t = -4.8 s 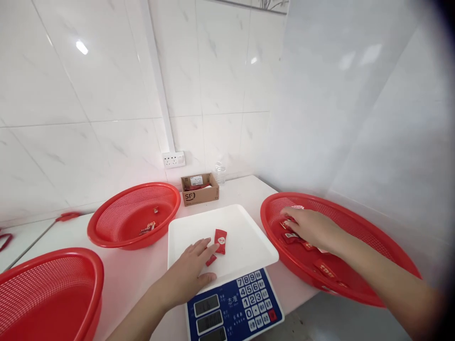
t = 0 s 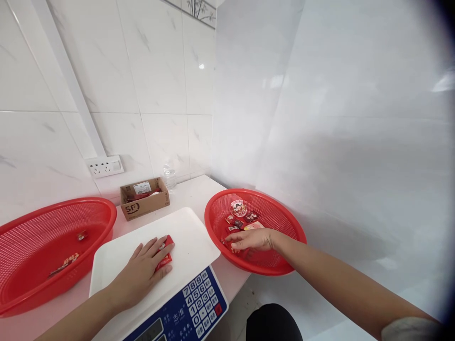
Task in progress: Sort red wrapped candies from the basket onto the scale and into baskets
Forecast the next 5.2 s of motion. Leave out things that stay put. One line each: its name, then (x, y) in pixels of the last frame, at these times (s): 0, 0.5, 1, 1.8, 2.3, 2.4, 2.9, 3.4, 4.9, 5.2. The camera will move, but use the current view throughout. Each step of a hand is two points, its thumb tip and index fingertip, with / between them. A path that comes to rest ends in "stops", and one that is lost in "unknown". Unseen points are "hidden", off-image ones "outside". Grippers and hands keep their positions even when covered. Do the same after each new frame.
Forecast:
red candy with white emblem: (168, 242) (168, 242) (168, 242) (168, 242) (168, 242) (168, 242) (168, 242) (168, 242) (166, 250) (167, 256)
red candy with yellow lettering: hidden hidden hidden (164, 261) (153, 284) stops
small red candy with pale print: hidden hidden hidden hidden hidden hidden hidden (193, 237) (235, 249) (232, 248)
right hand: (230, 246)/(223, 244) (218, 240)/(221, 242) (219, 218)/(224, 220) (182, 256)/(165, 247) (184, 251)/(168, 241) (184, 250)/(168, 240) (182, 248)/(170, 242) (191, 241)/(187, 239) (230, 251)/(227, 242) (228, 251)/(225, 242)

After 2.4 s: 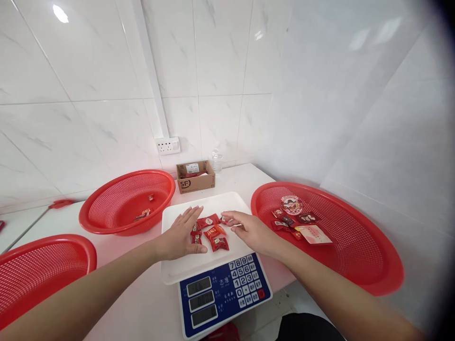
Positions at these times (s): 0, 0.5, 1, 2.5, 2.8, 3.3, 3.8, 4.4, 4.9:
pink and red flat packet: (314, 234) (314, 234) (314, 234) (314, 234) (314, 234) (314, 234) (314, 234) (318, 228) (310, 210)
red candy with white emblem: (210, 221) (210, 221) (210, 221) (218, 223) (220, 228) stops
small red candy with pale print: hidden hidden (244, 219) (290, 243) (286, 241) (283, 240) (287, 241) hidden hidden
left hand: (211, 250)/(203, 208) (231, 239)/(215, 208) (212, 220)/(201, 198) (221, 234)/(220, 211) (226, 228)/(217, 210) (222, 242)/(224, 221) (196, 224)/(203, 218) (195, 218)/(194, 208) (197, 224)/(198, 216)
right hand: (234, 228)/(220, 215) (230, 226)/(219, 217) (242, 221)/(237, 219) (284, 243)/(280, 233) (281, 243)/(276, 233) (287, 244)/(275, 233) (282, 241)/(278, 232) (323, 222)/(321, 222) (311, 211)/(318, 217)

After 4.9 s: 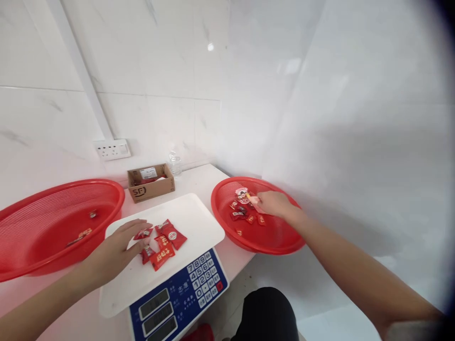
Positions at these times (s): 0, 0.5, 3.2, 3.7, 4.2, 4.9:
red plastic basket: outside outside hidden hidden (47, 225) (53, 223)
pink and red flat packet: (254, 201) (173, 233) stops
right hand: (254, 202)/(260, 206) (193, 219)/(194, 212) unknown

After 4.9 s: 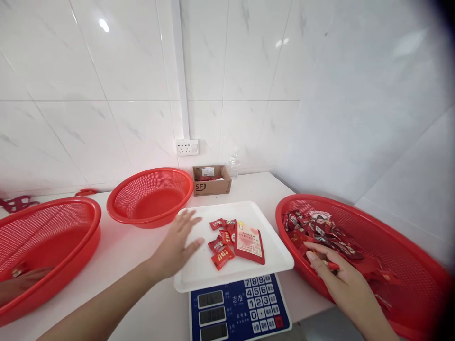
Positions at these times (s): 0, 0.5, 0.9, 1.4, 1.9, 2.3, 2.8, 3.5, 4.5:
pink and red flat packet: (250, 242) (250, 242) (250, 242) (250, 242) (250, 242) (270, 244) (269, 238) (267, 231) (169, 205)
small red candy: (217, 245) (216, 232) (215, 222) hidden hidden hidden hidden hidden hidden
left hand: (201, 237)/(202, 220) (245, 252)/(240, 227) (224, 220)/(224, 215) (176, 183)/(171, 184) (250, 275)/(262, 238) (267, 268)/(264, 240) (271, 267)/(260, 235) (258, 244)/(256, 238) (165, 202)/(163, 196)

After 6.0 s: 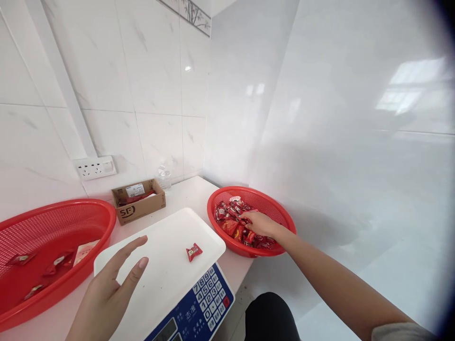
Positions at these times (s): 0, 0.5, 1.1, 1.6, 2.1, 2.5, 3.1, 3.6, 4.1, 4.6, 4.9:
red packet with gold pattern: hidden (222, 198) (163, 260) (146, 272) (143, 278) stops
red candy with white rectangular label: hidden hidden hidden hidden hidden hidden hidden (179, 223) (171, 235) stops
red candy with round white label: hidden hidden hidden hidden hidden hidden hidden (192, 226) (180, 245) (186, 252) (186, 252)
dark red candy: hidden hidden hidden hidden hidden hidden hidden hidden (182, 227) (182, 228) (169, 258)
left hand: (144, 256)/(143, 239) (141, 261)/(143, 243) (165, 281)/(170, 251) (162, 285)/(168, 265) (160, 286)/(168, 262) (160, 287)/(167, 263) (159, 289)/(167, 263) (158, 284)/(155, 247) (158, 286)/(157, 252) stops
right hand: (247, 223)/(239, 219) (236, 203)/(231, 205) (184, 269)/(168, 265) (225, 223)/(223, 203) (232, 202)/(233, 200) (239, 197)/(241, 198) (241, 194)/(243, 197) (184, 209)/(186, 209) (173, 219)/(174, 221) (172, 221)/(172, 223) (173, 224)/(172, 219)

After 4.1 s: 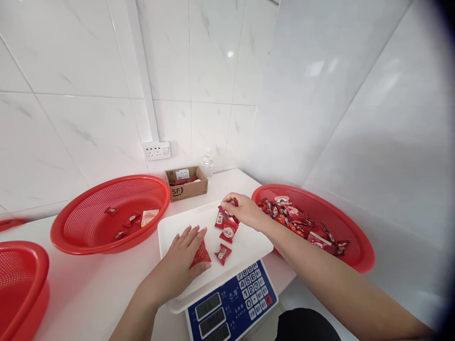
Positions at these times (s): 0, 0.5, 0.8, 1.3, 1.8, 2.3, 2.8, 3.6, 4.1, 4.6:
small red candy with pale print: (223, 254) (223, 254) (223, 254) (223, 254) (223, 254) (223, 254) (222, 264) stops
red candy with white rectangular label: (220, 219) (221, 219) (221, 219) (220, 216) (222, 221) (223, 229) (224, 224) stops
red candy with round white label: (229, 230) (235, 238) (235, 238) (235, 238) (235, 238) hidden hidden hidden (237, 230) (235, 250)
dark red candy: (231, 214) (231, 215) (218, 239) (214, 242) (213, 240) (213, 240) (213, 240) (208, 228) stops
right hand: (223, 204)/(223, 207) (222, 206)/(221, 208) (221, 210)/(219, 204) (218, 236)/(210, 239) (237, 226)/(221, 222) (233, 248)/(221, 238) (230, 263)/(224, 261) (227, 243)/(211, 236) (242, 229)/(232, 223) (235, 236)/(231, 233)

